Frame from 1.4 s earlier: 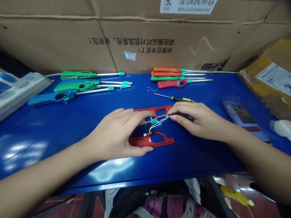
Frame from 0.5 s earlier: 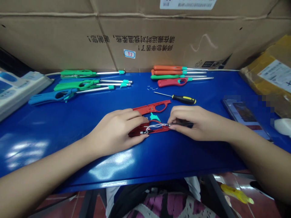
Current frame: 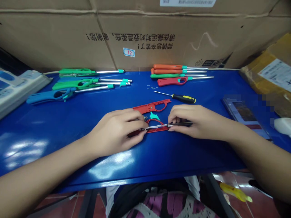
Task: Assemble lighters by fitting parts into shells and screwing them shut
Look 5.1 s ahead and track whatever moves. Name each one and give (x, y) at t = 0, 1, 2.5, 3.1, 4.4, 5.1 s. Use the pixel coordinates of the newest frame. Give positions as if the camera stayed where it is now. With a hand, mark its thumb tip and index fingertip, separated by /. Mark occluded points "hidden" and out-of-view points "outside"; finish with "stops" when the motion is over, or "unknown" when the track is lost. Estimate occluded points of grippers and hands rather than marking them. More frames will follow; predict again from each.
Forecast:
metal lighter barrel with wires: (172, 125) (170, 126) (168, 125) (161, 126) (166, 128) (171, 125)
left hand: (145, 131)/(147, 130) (142, 131)/(150, 128) (141, 127)/(142, 125) (145, 122)/(147, 117) (147, 124)/(149, 120) (142, 126)/(146, 124)
right hand: (171, 130)/(172, 126) (172, 129)/(168, 129) (169, 127)/(166, 126) (168, 133)/(159, 130) (168, 129)/(165, 129) (174, 126)/(172, 127)

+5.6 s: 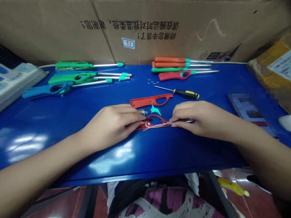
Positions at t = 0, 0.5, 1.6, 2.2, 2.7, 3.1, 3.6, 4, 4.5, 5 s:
metal lighter barrel with wires: (173, 122) (171, 126) (170, 121) (173, 120) (173, 120) (173, 120) (162, 126) (163, 125) stops
teal plastic trigger: (155, 110) (155, 110) (155, 110) (158, 105) (152, 116) (156, 117) (156, 121) stops
left hand: (144, 123)/(147, 121) (145, 124)/(149, 122) (144, 124)/(149, 120) (146, 124)/(149, 112) (145, 122)/(147, 120) (146, 122)/(148, 115) (145, 122)/(147, 121) stops
right hand: (174, 123)/(174, 126) (170, 126)/(176, 128) (164, 110)/(163, 112) (163, 107)/(167, 110) (159, 119)/(161, 117) (166, 120)/(167, 122) (168, 122)/(169, 127) stops

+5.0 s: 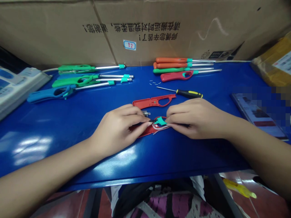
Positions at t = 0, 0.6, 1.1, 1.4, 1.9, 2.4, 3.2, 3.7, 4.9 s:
metal lighter barrel with wires: (168, 126) (167, 129) (168, 128) (168, 128) (169, 128) (173, 127) stops
left hand: (150, 125)/(150, 123) (151, 127)/(152, 125) (152, 130)/(153, 127) (153, 129)/(152, 127) (154, 133)/(154, 126) (154, 136)/(157, 125) (155, 134)/(160, 124) (153, 133)/(157, 122) (153, 132)/(157, 120)
right hand: (171, 122)/(172, 128) (170, 125)/(170, 128) (171, 124)/(170, 127) (172, 125)/(173, 129) (172, 123)/(173, 127) (176, 121)/(178, 127) (177, 122)/(179, 127) (175, 121)/(176, 125) (172, 119)/(173, 125)

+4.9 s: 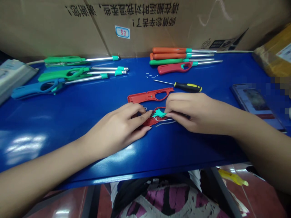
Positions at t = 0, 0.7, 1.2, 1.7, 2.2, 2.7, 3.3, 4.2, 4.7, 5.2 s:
red lighter shell half: (151, 121) (152, 122) (151, 122) (152, 123) (153, 125) (152, 126) (153, 123) (148, 116) stops
metal lighter barrel with wires: (172, 121) (168, 120) (169, 121) (169, 122) (170, 126) (170, 125) (170, 125) (174, 111) (172, 113) (170, 113)
teal plastic trigger: (160, 113) (159, 115) (159, 116) (159, 117) (161, 120) (160, 120) (161, 121) (153, 116) stops
left hand: (150, 128)/(154, 115) (149, 130)/(151, 118) (149, 129)/(151, 118) (149, 130)/(151, 119) (151, 132)/(154, 121) (151, 132)/(153, 122) (145, 130)/(159, 119) (138, 123)/(151, 114) stops
right hand: (169, 114)/(171, 120) (170, 115)/(172, 121) (170, 116)/(171, 121) (172, 117)/(171, 124) (174, 120)/(178, 128) (171, 118)/(174, 125) (163, 120)/(169, 117) (175, 114)/(171, 115) (173, 114)/(163, 115) (170, 112)/(168, 117)

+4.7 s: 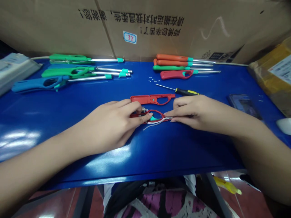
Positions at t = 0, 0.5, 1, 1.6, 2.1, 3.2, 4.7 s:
metal lighter barrel with wires: (172, 117) (170, 117) (172, 119) (165, 121) (168, 121) (168, 122) (162, 123)
left hand: (140, 124)/(151, 117) (140, 125)/(152, 117) (141, 125)/(153, 118) (144, 126)/(152, 122) (142, 126)/(153, 121) (144, 127)/(153, 120) (146, 127)/(151, 121)
right hand: (173, 118)/(163, 119) (171, 116)/(169, 121) (171, 119)/(173, 122) (164, 123)/(166, 124) (165, 124)/(165, 124) (166, 124)/(165, 124) (166, 124)/(171, 129)

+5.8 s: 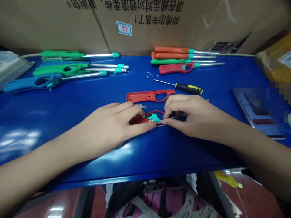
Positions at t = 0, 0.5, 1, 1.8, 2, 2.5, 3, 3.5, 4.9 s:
metal lighter barrel with wires: (174, 117) (177, 119) (173, 122) (177, 119) (176, 119) (175, 118) (174, 119) (172, 121) (212, 110)
clear gas tank with metal valve: (141, 107) (141, 107) (141, 107) (141, 107) (141, 107) (141, 107) (141, 107) (141, 107) (131, 105)
left hand: (141, 127)/(154, 123) (140, 127)/(154, 123) (140, 127)/(154, 123) (139, 126)/(153, 122) (140, 127)/(153, 122) (139, 127)/(154, 122) (139, 126)/(151, 123) (142, 129)/(150, 124) (132, 107)/(133, 105)
right hand: (165, 120)/(167, 123) (169, 120)/(168, 123) (173, 121)/(171, 126) (181, 117)/(184, 119) (182, 117)/(183, 121) (178, 117)/(179, 118) (171, 117)/(183, 117) (173, 120)/(176, 122) (162, 120)/(160, 122)

